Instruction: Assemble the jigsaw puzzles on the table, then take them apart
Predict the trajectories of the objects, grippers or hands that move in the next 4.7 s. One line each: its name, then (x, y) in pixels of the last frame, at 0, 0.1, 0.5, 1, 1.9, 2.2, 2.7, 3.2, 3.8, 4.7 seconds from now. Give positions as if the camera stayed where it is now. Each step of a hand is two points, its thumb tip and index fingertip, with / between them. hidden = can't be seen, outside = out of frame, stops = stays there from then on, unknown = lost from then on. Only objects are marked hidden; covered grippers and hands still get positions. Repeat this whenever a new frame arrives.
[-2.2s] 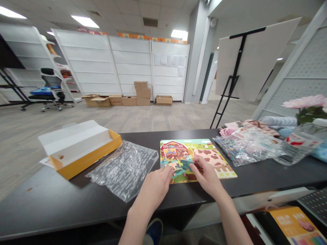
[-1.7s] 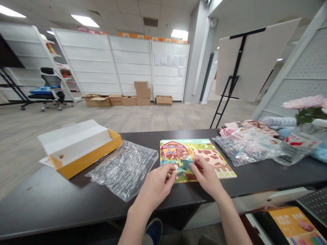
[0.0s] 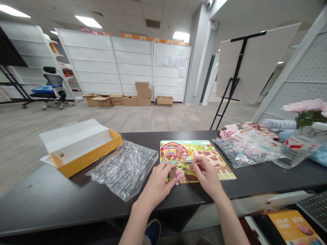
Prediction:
stack of pig and cow puzzle pieces: (177, 174) (177, 174) (175, 169) (175, 169) (168, 162) (170, 163) (167, 160) (166, 163) (170, 163) (171, 166)
pink and teal puzzle piece: (188, 162) (186, 163) (186, 163) (180, 166) hidden hidden hidden hidden hidden hidden
green farm puzzle piece: hidden hidden hidden hidden (186, 167) (187, 164) (190, 169) (191, 173) stops
left hand: (178, 177)/(179, 168) (178, 177)/(180, 169) (176, 169)/(174, 160) (177, 166)/(174, 160) (171, 164)/(166, 156) (172, 164)/(169, 157) (172, 163)/(167, 153) (166, 158)/(168, 156) (169, 164)/(169, 154) (172, 163)/(171, 155)
right hand: (193, 163)/(193, 164) (191, 164)/(192, 164) (192, 166)/(191, 169) (185, 169)/(180, 164) (187, 170)/(189, 165) (188, 167)/(193, 162) (189, 174)/(190, 166) (186, 179)/(187, 171) (187, 175)/(188, 172) (189, 175)/(188, 167)

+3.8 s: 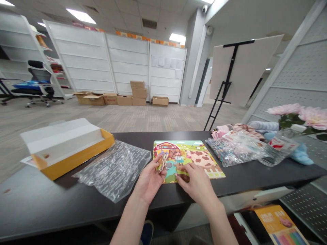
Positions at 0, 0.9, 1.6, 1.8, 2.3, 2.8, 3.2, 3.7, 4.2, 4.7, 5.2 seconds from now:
stack of pig and cow puzzle pieces: (162, 163) (164, 166) (172, 172) (171, 171) (165, 169) (167, 169) (167, 168) (168, 168) (175, 171) (171, 167) (171, 165)
left hand: (161, 163)/(161, 154) (164, 163)/(164, 155) (181, 170)/(181, 166) (180, 171)/(178, 164) (166, 163)/(166, 156) (168, 165)/(166, 156) (168, 164)/(165, 156) (172, 164)/(169, 158) (180, 169)/(177, 160) (173, 163)/(171, 157) (173, 163)/(169, 157)
right hand: (179, 174)/(180, 172) (181, 175)/(180, 167) (181, 167)/(185, 165) (185, 163)/(187, 163) (193, 177)/(194, 172) (196, 175)/(194, 172) (197, 173)/(192, 164) (196, 168)/(196, 165) (189, 163)/(188, 163) (209, 171)/(212, 169) (207, 167)/(209, 163)

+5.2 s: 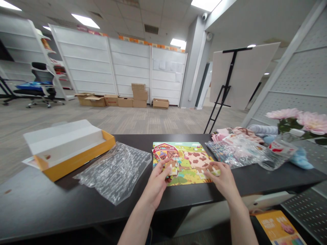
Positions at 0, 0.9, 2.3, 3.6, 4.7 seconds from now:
left hand: (174, 165)/(170, 160) (176, 166)/(175, 161) (169, 172)/(173, 161) (172, 162)/(171, 159) (177, 169)/(170, 159)
right hand: (207, 170)/(210, 166) (191, 166)/(188, 159) (203, 174)/(206, 172) (186, 166)/(186, 165) (203, 163)/(207, 162)

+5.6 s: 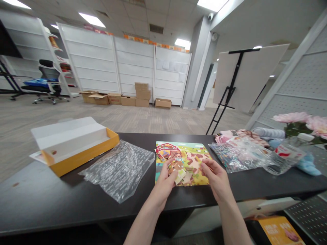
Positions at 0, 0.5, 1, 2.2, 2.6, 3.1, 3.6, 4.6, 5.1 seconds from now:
clear patterned plastic bag: (121, 169) (121, 169) (121, 169) (121, 169) (117, 165) (118, 165) (129, 186) (123, 182) (122, 177)
stack of pig and cow puzzle pieces: (177, 171) (172, 171) (172, 169) (175, 169) (176, 164) (164, 166) (160, 178) (127, 176) (124, 172)
cow-patterned puzzle piece: (193, 165) (187, 177) (186, 178) hidden hidden hidden hidden hidden hidden
left hand: (180, 168)/(174, 159) (176, 165)/(169, 157) (173, 169)/(167, 156) (178, 173)/(175, 158) (143, 173)/(143, 160) (130, 176)/(135, 171) (157, 182)/(164, 178) (149, 213)/(154, 177) (141, 196)/(146, 180)
right hand: (200, 164)/(201, 163) (190, 172)/(191, 171) (189, 180)/(194, 178) (180, 172)/(183, 164) (181, 165)/(187, 158) (169, 165)/(174, 158) (158, 184)/(159, 179) (169, 169)/(164, 164) (168, 166)/(170, 155)

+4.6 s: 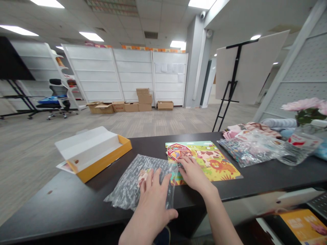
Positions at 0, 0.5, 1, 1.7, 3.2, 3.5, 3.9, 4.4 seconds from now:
bunch of red barn puzzle pieces: (179, 152) (180, 154) (183, 163) (194, 174) (180, 166) (181, 167) (184, 168) (187, 170)
left hand: (169, 210)/(169, 177) (159, 195)/(162, 180) (170, 179)/(167, 174) (191, 181)/(191, 165) (184, 163)/(181, 155) (184, 160)/(182, 159) (184, 160)/(184, 162) (185, 161)/(185, 164)
right hand: (181, 168)/(177, 163) (180, 165)/(181, 154) (192, 171)/(190, 165) (206, 178)/(202, 170) (201, 163)/(199, 163) (206, 165)/(209, 167) (206, 166)/(209, 166) (206, 162)/(206, 164)

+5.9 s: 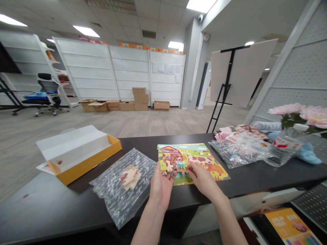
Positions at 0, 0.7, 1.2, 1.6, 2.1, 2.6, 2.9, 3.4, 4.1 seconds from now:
bunch of red barn puzzle pieces: (167, 169) (170, 168) (169, 168) (172, 169) (173, 171) (174, 172) stops
cream and brown puzzle piece: hidden hidden hidden hidden hidden hidden (196, 161) (195, 161) (189, 163)
left hand: (161, 162)/(167, 160) (162, 162)/(170, 159) (171, 166)/(168, 160) (174, 167)/(171, 161) (174, 167)/(173, 162) (176, 166)/(174, 162) (175, 166)/(173, 165) (174, 166)/(173, 163) (174, 163)/(177, 163)
right hand: (188, 170)/(188, 172) (189, 163)/(189, 162) (207, 161)/(207, 161) (208, 162)/(211, 161) (210, 159)/(211, 157) (186, 166)/(183, 166) (203, 162)/(202, 162) (203, 162)/(202, 161) (195, 162)/(197, 162)

